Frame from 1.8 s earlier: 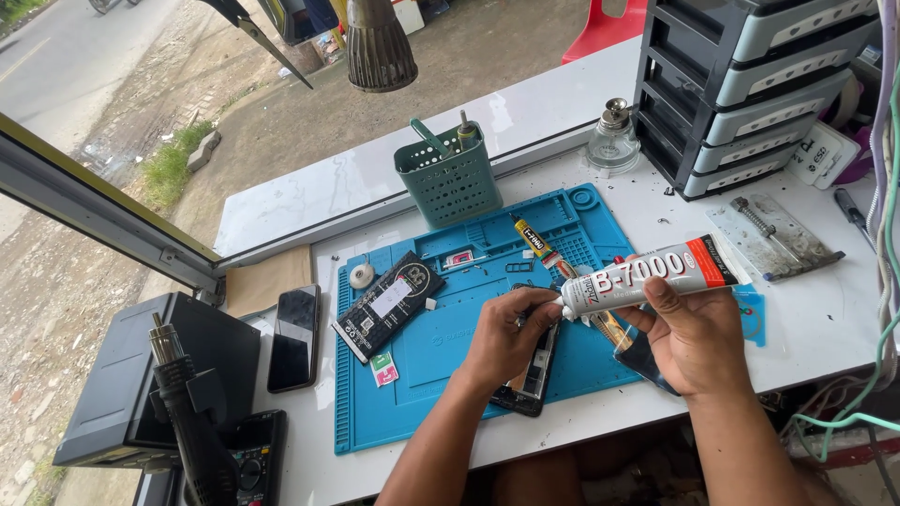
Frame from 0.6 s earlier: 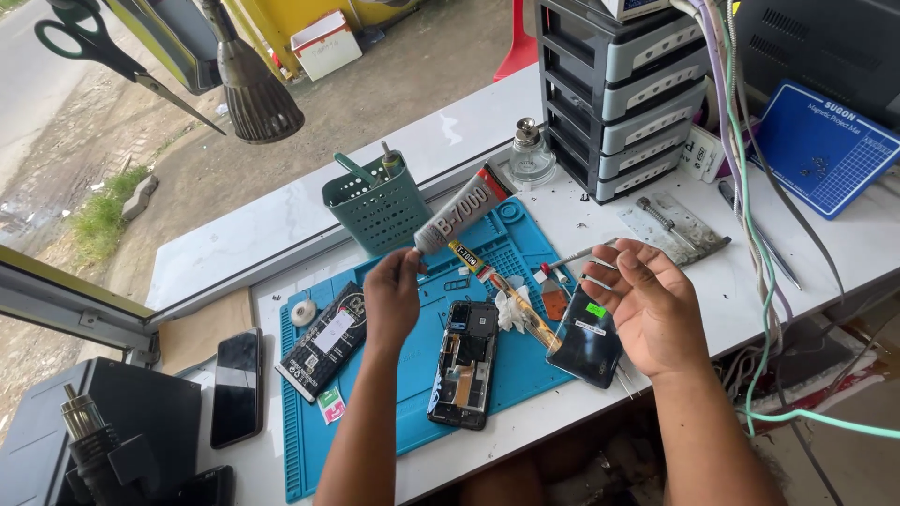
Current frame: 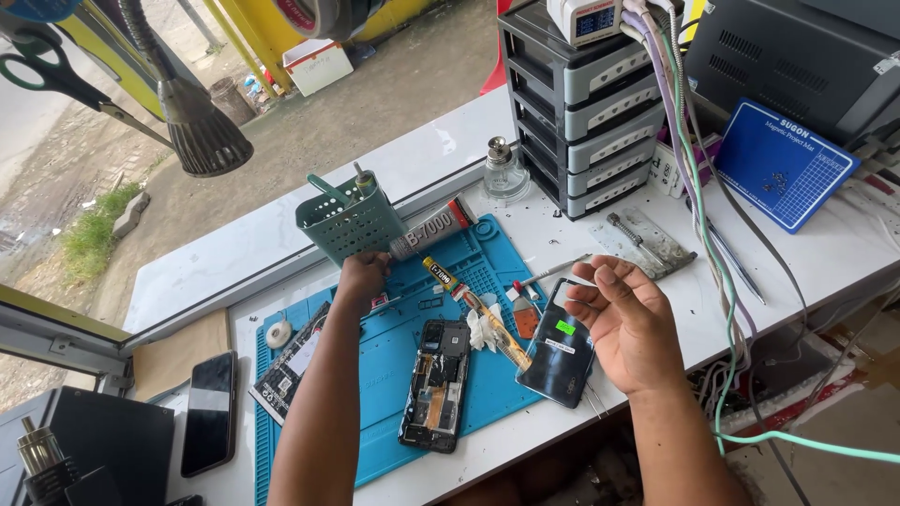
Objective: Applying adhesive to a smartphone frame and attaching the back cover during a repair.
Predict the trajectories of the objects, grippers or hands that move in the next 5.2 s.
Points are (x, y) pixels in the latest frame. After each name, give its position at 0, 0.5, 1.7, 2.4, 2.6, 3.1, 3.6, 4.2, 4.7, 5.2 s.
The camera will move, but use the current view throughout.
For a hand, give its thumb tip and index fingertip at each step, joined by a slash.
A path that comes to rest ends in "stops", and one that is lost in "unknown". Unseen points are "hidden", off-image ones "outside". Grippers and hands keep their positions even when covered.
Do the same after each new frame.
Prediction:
phone back cover with green sticker: (560, 346) (560, 346) (575, 320) (472, 354) (404, 374) (436, 369) (425, 374) (424, 379) (446, 366) (449, 365)
crumpled white tissue: (485, 327) (485, 327) (485, 327) (485, 327) (485, 327) (485, 327) (479, 328) (486, 323) (501, 315) (501, 317)
left hand: (380, 257)/(386, 257) (365, 263)/(373, 259) (605, 383)/(538, 318) (504, 404)/(431, 352) (436, 402)/(359, 376) (459, 406)/(390, 371) (449, 418)/(375, 381) (444, 424)/(374, 384) (466, 408)/(400, 369) (470, 406)/(410, 372)
right hand: (607, 271)/(599, 260) (604, 270)/(597, 260) (728, 263)/(684, 253) (713, 262)/(684, 260) (697, 264)/(671, 262) (634, 277)/(613, 274) (486, 358)/(473, 342) (490, 335)/(493, 333) (513, 320)/(516, 321) (516, 319)/(506, 309)

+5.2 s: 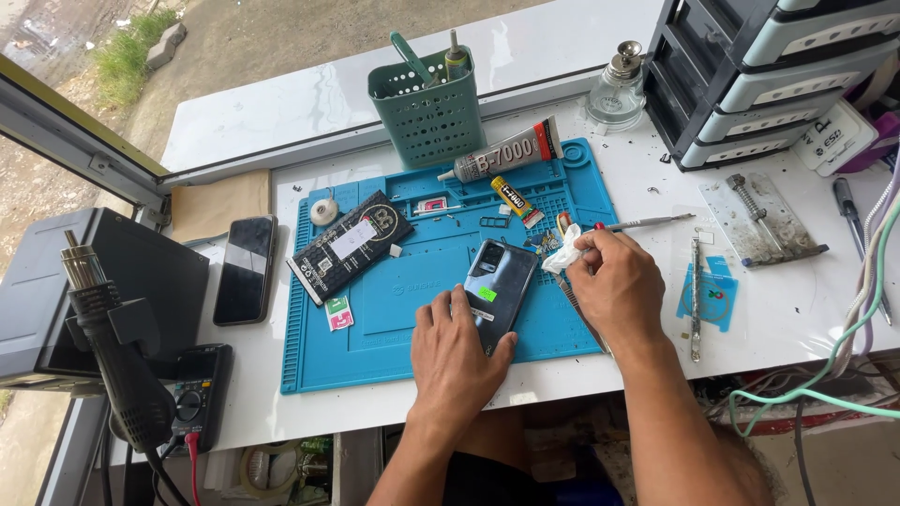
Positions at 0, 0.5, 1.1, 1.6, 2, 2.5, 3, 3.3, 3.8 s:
phone back cover with green sticker: (496, 288) (498, 288) (498, 299) (488, 290) (466, 257) (465, 262) (455, 279) (447, 288) (429, 302)
opened smartphone body: hidden hidden (499, 307) (489, 294) (466, 261) (465, 266) (455, 280) (446, 290) (427, 303)
left hand: (514, 335)/(458, 284) (515, 326)/(469, 293) (495, 319)/(458, 299) (506, 298)/(482, 286) (483, 258)/(466, 255) (481, 265)/(465, 255) (392, 224)/(419, 224) (376, 231)/(402, 239) (386, 238)/(391, 256)
right hand: (588, 260)/(579, 247) (581, 260)/(580, 244) (570, 265)/(562, 252) (531, 322)/(532, 298) (496, 324)/(495, 297) (500, 323)/(494, 308) (503, 328)/(494, 311) (491, 335)/(484, 322) (479, 344)/(476, 335)

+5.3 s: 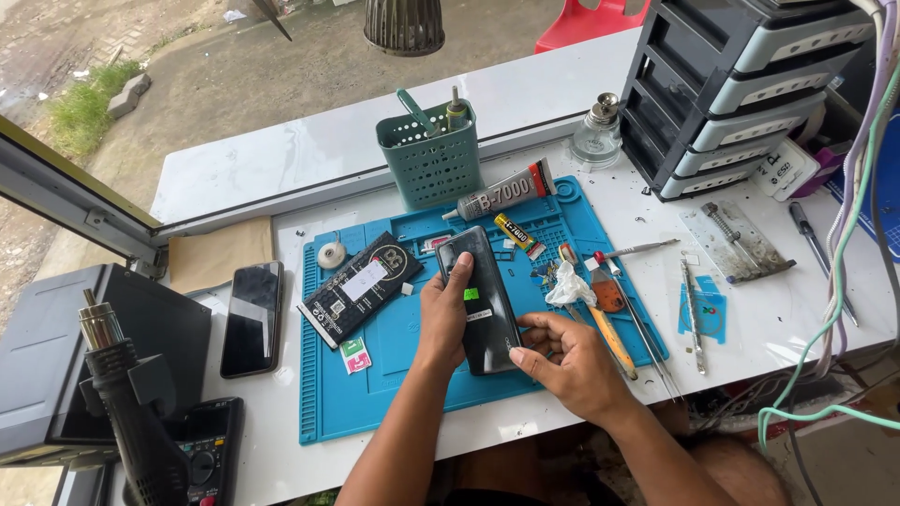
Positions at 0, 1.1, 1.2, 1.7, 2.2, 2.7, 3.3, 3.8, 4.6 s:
phone back cover with green sticker: (480, 301) (515, 323) (513, 326) (513, 328) (531, 346) stops
opened smartphone body: (480, 301) (515, 323) (513, 326) (513, 328) (531, 346) stops
left hand: (468, 256)/(478, 265) (495, 327)/(501, 332) (489, 335)/(492, 343) (413, 395)/(455, 379) (549, 417)/(565, 400) (457, 481)/(487, 383) (286, 343)/(222, 318) (284, 340)/(208, 319) (284, 336)/(215, 320)
right hand: (514, 354)/(517, 319) (506, 367)/(532, 290) (509, 368)/(530, 292) (511, 373)/(520, 309) (540, 392)/(479, 368) (511, 497)/(445, 428) outside/(438, 489) outside/(441, 488) outside/(448, 475)

